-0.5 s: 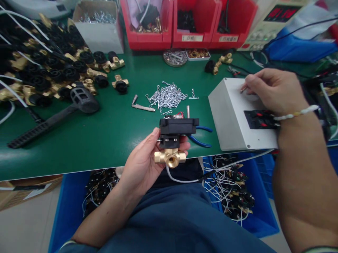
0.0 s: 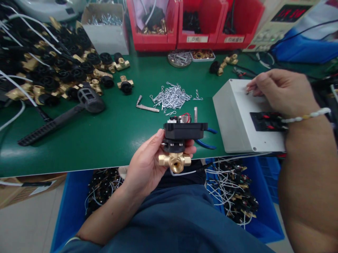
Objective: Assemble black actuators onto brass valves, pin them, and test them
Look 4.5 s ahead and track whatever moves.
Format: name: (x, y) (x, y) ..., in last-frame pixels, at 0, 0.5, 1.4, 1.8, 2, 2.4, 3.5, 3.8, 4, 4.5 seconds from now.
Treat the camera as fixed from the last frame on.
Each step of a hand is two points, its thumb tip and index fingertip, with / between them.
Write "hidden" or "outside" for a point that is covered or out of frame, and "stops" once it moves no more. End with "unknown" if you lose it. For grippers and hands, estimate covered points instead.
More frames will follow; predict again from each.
assembled black actuator on brass valve: (180, 142) (182, 143) (180, 144) (179, 142) (179, 142) (178, 141) (159, 138) (168, 132) (167, 133) (172, 139)
left hand: (164, 128)/(184, 132) (165, 129)/(185, 132) (166, 130)/(182, 129) (163, 130)/(183, 133) (164, 130)/(183, 133) (165, 129)/(183, 133) (151, 125)/(178, 125) (157, 124)/(155, 110) (165, 130)/(154, 113) (166, 129)/(160, 120)
right hand: (253, 72)/(247, 88) (250, 76)/(246, 89) (245, 86)/(246, 88) stops

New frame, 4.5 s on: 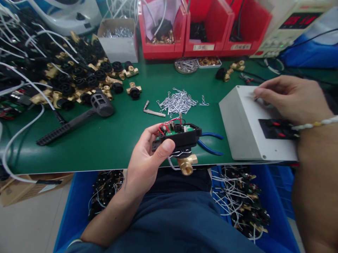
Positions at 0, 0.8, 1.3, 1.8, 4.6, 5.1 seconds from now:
assembled black actuator on brass valve: (178, 144) (180, 145) (179, 144) (161, 142) hidden hidden
left hand: (174, 135)/(167, 126) (164, 129)/(172, 128) (168, 127)/(174, 129) (158, 131)/(148, 122) (34, 67)/(32, 67) unknown
right hand: (251, 93)/(253, 93) (252, 93)/(253, 94) (251, 93)/(252, 93) (248, 177)/(228, 161) unknown

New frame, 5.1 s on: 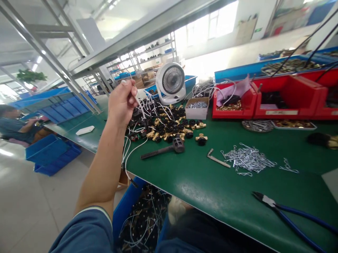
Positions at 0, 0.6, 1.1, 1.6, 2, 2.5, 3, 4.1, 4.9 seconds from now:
black actuator with white cable: (142, 128) (253, 178) (231, 176) (236, 177) (238, 178) (234, 177) (223, 179) (235, 198) (237, 202)
brass three-way valve with black collar: (201, 139) (201, 139) (201, 139) (201, 139) (201, 139) (201, 139) (201, 139) (208, 141) (271, 236)
left hand: (128, 76)/(134, 83) (234, 173)/(223, 177) outside outside/(301, 243) (297, 250)/outside (289, 249)/outside (226, 183)/(219, 172) (211, 144)/(208, 139) (248, 217)/(240, 195)

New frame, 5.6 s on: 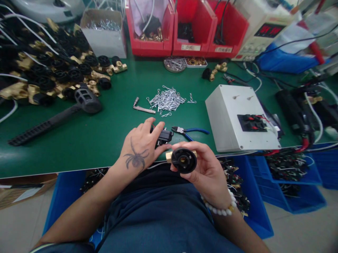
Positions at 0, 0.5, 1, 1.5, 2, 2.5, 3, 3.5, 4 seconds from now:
black actuator with white cable: (162, 136) (151, 129) (164, 148) (167, 152) (168, 155) (146, 129) (157, 134) (168, 126) (179, 139)
brass three-way valve with black collar: (183, 160) (178, 158) (184, 169) (186, 169) (175, 166) (164, 164) (164, 163) (168, 149) (181, 164)
left hand: (165, 142)/(161, 125) (139, 112)/(155, 119) (177, 165)/(157, 117) (183, 167)/(160, 112) (180, 167)/(179, 131) (142, 128)/(144, 117) (156, 141)/(158, 110) (177, 161)/(158, 112) (185, 171)/(171, 134)
right hand: (179, 174)/(186, 148) (186, 170)/(180, 145) (193, 152)/(177, 157) (193, 157)/(177, 155) (190, 158)/(178, 159) (173, 169)/(164, 150) (172, 160)/(162, 149) (175, 146)/(168, 137) unknown

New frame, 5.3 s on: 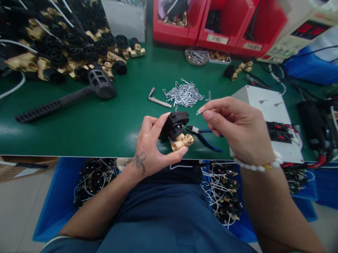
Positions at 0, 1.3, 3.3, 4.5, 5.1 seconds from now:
black actuator with white cable: (175, 123) (180, 127) (186, 127) (186, 128) (180, 125)
brass three-way valve with black collar: (181, 141) (186, 146) (188, 148) (188, 150) (183, 145)
blue-handled cutting pliers: (203, 136) (203, 136) outside (270, 129) (196, 139)
small metal pin: (200, 113) (180, 135) hidden hidden hidden
left hand: (183, 146)/(172, 115) (189, 151)/(181, 117) (188, 152)/(184, 119) (188, 153)/(185, 120) (182, 149)/(178, 114)
right hand: (201, 111)/(198, 113) (188, 128)/(182, 130) (274, 116)/(274, 91) (239, 130)/(227, 115) (193, 130)/(190, 124)

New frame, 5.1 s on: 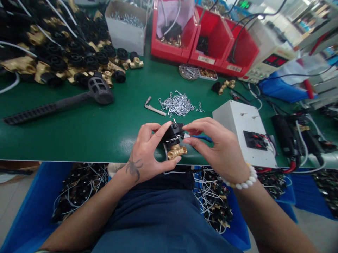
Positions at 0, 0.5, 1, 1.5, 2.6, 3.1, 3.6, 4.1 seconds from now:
black rubber mallet: (70, 102) (70, 102) (78, 117) (231, 124) hidden (220, 137) (244, 133) (263, 128)
left hand: (175, 154)/(173, 122) (178, 152)/(171, 121) (176, 154)/(175, 135) (175, 151)/(170, 120) (174, 153)/(171, 122) (174, 153)/(172, 122) stops
right hand: (186, 137)/(183, 132) (160, 121)/(151, 106) (46, 106)/(73, 115) (225, 144)/(221, 152) unknown

